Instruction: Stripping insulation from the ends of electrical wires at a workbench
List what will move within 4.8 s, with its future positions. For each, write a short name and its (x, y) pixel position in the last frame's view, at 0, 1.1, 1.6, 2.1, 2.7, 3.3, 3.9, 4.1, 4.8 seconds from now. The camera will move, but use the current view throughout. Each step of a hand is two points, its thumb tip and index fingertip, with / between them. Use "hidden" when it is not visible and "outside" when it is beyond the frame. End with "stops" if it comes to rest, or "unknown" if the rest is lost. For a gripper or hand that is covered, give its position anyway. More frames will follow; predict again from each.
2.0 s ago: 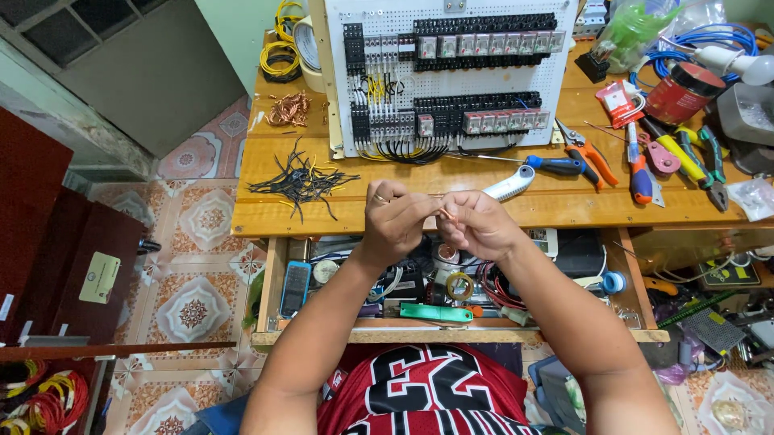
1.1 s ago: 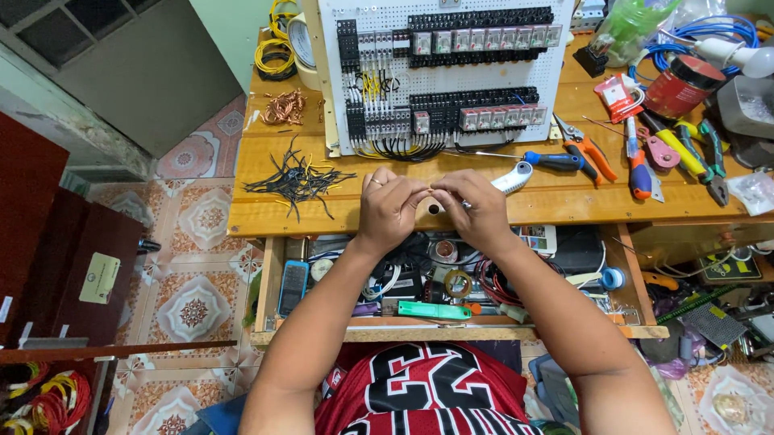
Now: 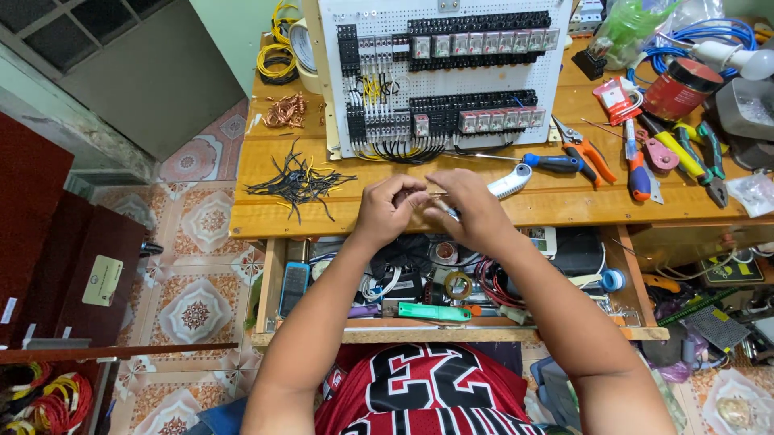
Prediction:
thin black wire with bare copper end: (433, 195) (416, 211) (401, 218) (391, 217) (403, 199) (424, 201) (404, 215) (406, 213) (403, 225)
left hand: (429, 191)/(426, 186) (419, 191)/(417, 182) (398, 171)/(397, 165) (374, 164)/(376, 158) (378, 161)/(371, 144) (414, 195)/(431, 179) (406, 169)/(416, 159) (406, 165)/(412, 156) (384, 151)/(387, 145)
right hand: (427, 209)/(428, 176) (415, 221)/(426, 226) (409, 226)/(432, 242) (407, 234)/(428, 254) (430, 209)/(441, 230) (432, 202)/(423, 211) (403, 217)/(421, 235) (404, 215)/(422, 238) (418, 259)/(447, 282)

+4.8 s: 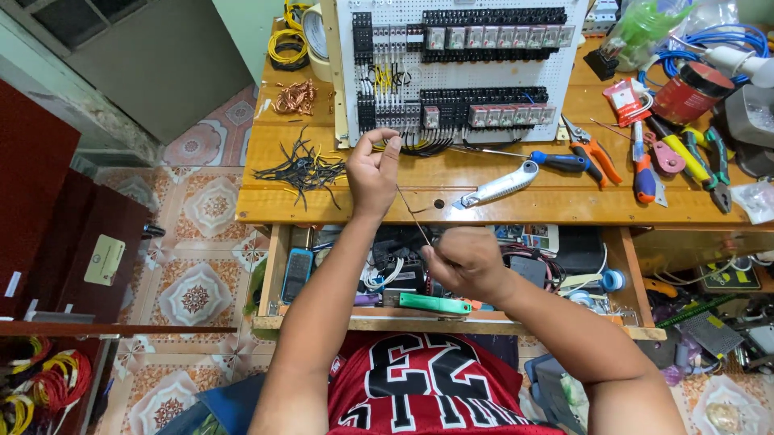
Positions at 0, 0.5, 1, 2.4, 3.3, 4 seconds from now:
thin black wire with bare copper end: (411, 213) (440, 215) (442, 189) (441, 190) (437, 191) (433, 195)
bunch of black and yellow insulation scraps: (301, 170) (301, 170) (301, 170) (301, 170) (240, 153) (213, 131)
left hand: (394, 139)/(398, 133) (368, 122)/(374, 122) (333, 102)/(343, 99) (227, 112)/(235, 107) (284, 154)/(273, 137) (247, 143)/(247, 138)
right hand: (425, 246)/(452, 270) (469, 216)/(501, 238) (483, 173)/(499, 200) (474, 183)/(491, 203) (466, 187)/(482, 206) (464, 188)/(471, 202)

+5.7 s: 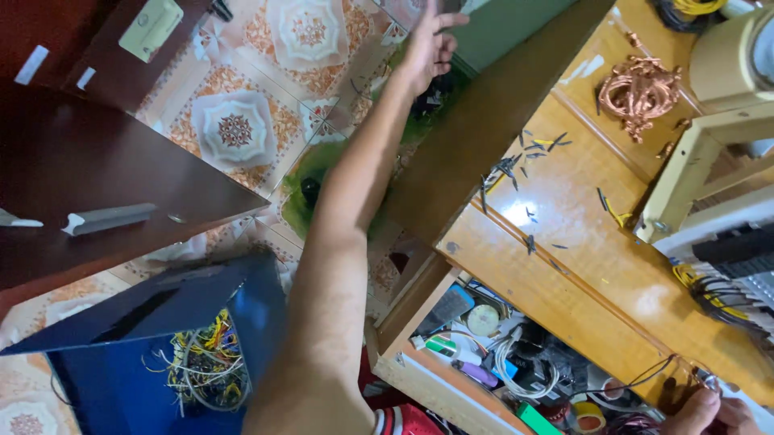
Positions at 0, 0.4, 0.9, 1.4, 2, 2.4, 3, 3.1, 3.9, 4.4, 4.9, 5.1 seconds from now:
thin black wire with bare copper end: hidden (658, 405) (656, 389) (653, 384) (666, 380) (668, 388) (678, 393) (680, 393) (669, 384) (671, 387) (672, 390) (675, 392)
small leftover insulation bits: (514, 167) (514, 167) (514, 167) (514, 167) (514, 167) (514, 167) (514, 167) (514, 167) (514, 167) (535, 176) stops
left hand: (431, 0)/(467, 18) (433, 24)/(468, 22) (571, 172)/(600, 158) (572, 233)/(589, 225) (649, 353)/(656, 328) (614, 380)/(644, 295) (633, 372)/(664, 294) (632, 367)/(656, 286) (575, 390)/(612, 299) (634, 296)/(620, 173) (635, 213)/(611, 137) (620, 205)/(603, 123)

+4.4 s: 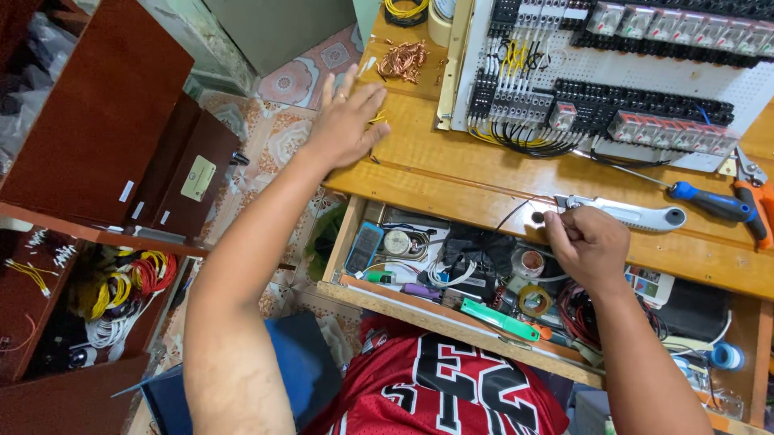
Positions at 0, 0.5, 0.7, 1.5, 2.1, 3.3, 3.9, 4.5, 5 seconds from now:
small leftover insulation bits: (373, 120) (372, 120) (372, 120) (372, 120) (357, 122) hidden hidden hidden hidden
left hand: (391, 132)/(388, 87) (399, 100)/(394, 77) (393, 101)/(384, 72) (388, 100)/(377, 72) (352, 73)/(350, 49) (342, 59)/(339, 51) (388, 221)/(415, 166) (362, 112)/(362, 69) (373, 123)/(376, 125)
right hand: (552, 214)/(570, 241) (552, 216)/(570, 243) (552, 215)/(570, 243) (548, 216)/(558, 232) (551, 217)/(567, 244) (542, 214)/(556, 232) (550, 214)/(568, 242) stops

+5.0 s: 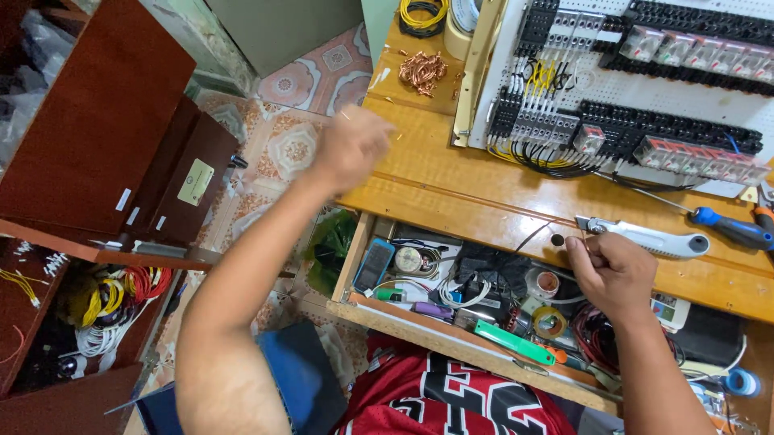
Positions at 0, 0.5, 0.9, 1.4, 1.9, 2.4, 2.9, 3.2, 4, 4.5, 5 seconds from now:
thin black wire with bare copper end: (537, 231) (535, 234) (543, 233) (532, 233) (532, 233) (541, 228) (537, 230) (539, 231) (540, 233) (577, 224) (598, 223)
left hand: (392, 139)/(392, 140) (404, 181)/(415, 128) (341, 91)/(334, 78) (375, 87)/(354, 103) (452, 261)/(470, 210) (352, 187)/(348, 163) (436, 212)/(440, 175) (445, 260)/(465, 204) (390, 151)/(378, 146) (562, 187)/(560, 178) (598, 223)/(606, 217)
right hand: (575, 239)/(592, 265) (574, 238)/(587, 256) (576, 241)/(591, 263) (575, 239)/(587, 261) (571, 239)/(581, 252) (571, 237)/(584, 255) (571, 238)/(584, 259) (572, 239)/(583, 258) (574, 241)/(586, 259) (637, 227)/(618, 246) (692, 237)/(657, 241)

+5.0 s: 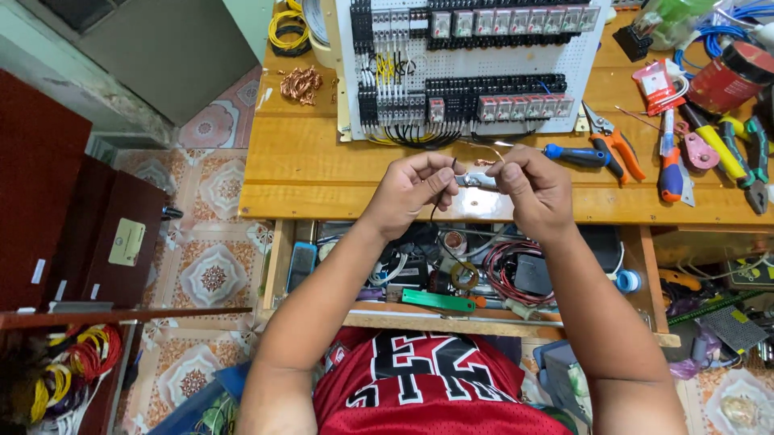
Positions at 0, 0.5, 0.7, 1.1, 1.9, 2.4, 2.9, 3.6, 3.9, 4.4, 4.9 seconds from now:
thin black wire with bare copper end: (450, 173) (439, 193) (433, 202) (430, 193) (451, 201) (456, 205) (455, 211) (460, 203) (462, 201) (462, 203) (464, 193)
left hand: (451, 173)/(460, 167) (443, 170)/(448, 167) (435, 171)/(442, 171) (428, 177)/(434, 177) (446, 186)/(451, 180) (459, 204)/(457, 194) (460, 214)/(456, 208) (463, 203)/(458, 202) (465, 204)/(460, 201) (463, 202)/(459, 209) (458, 193)/(460, 181)
right hand: (510, 164)/(492, 174) (487, 197)/(484, 203) (476, 206)/(474, 207) (473, 190)/(471, 191) (464, 198)/(457, 194) (463, 196)/(458, 194) (459, 199)/(452, 203) (468, 187)/(464, 194) (471, 187)/(466, 195) (468, 187)/(466, 197) (477, 177)/(473, 184)

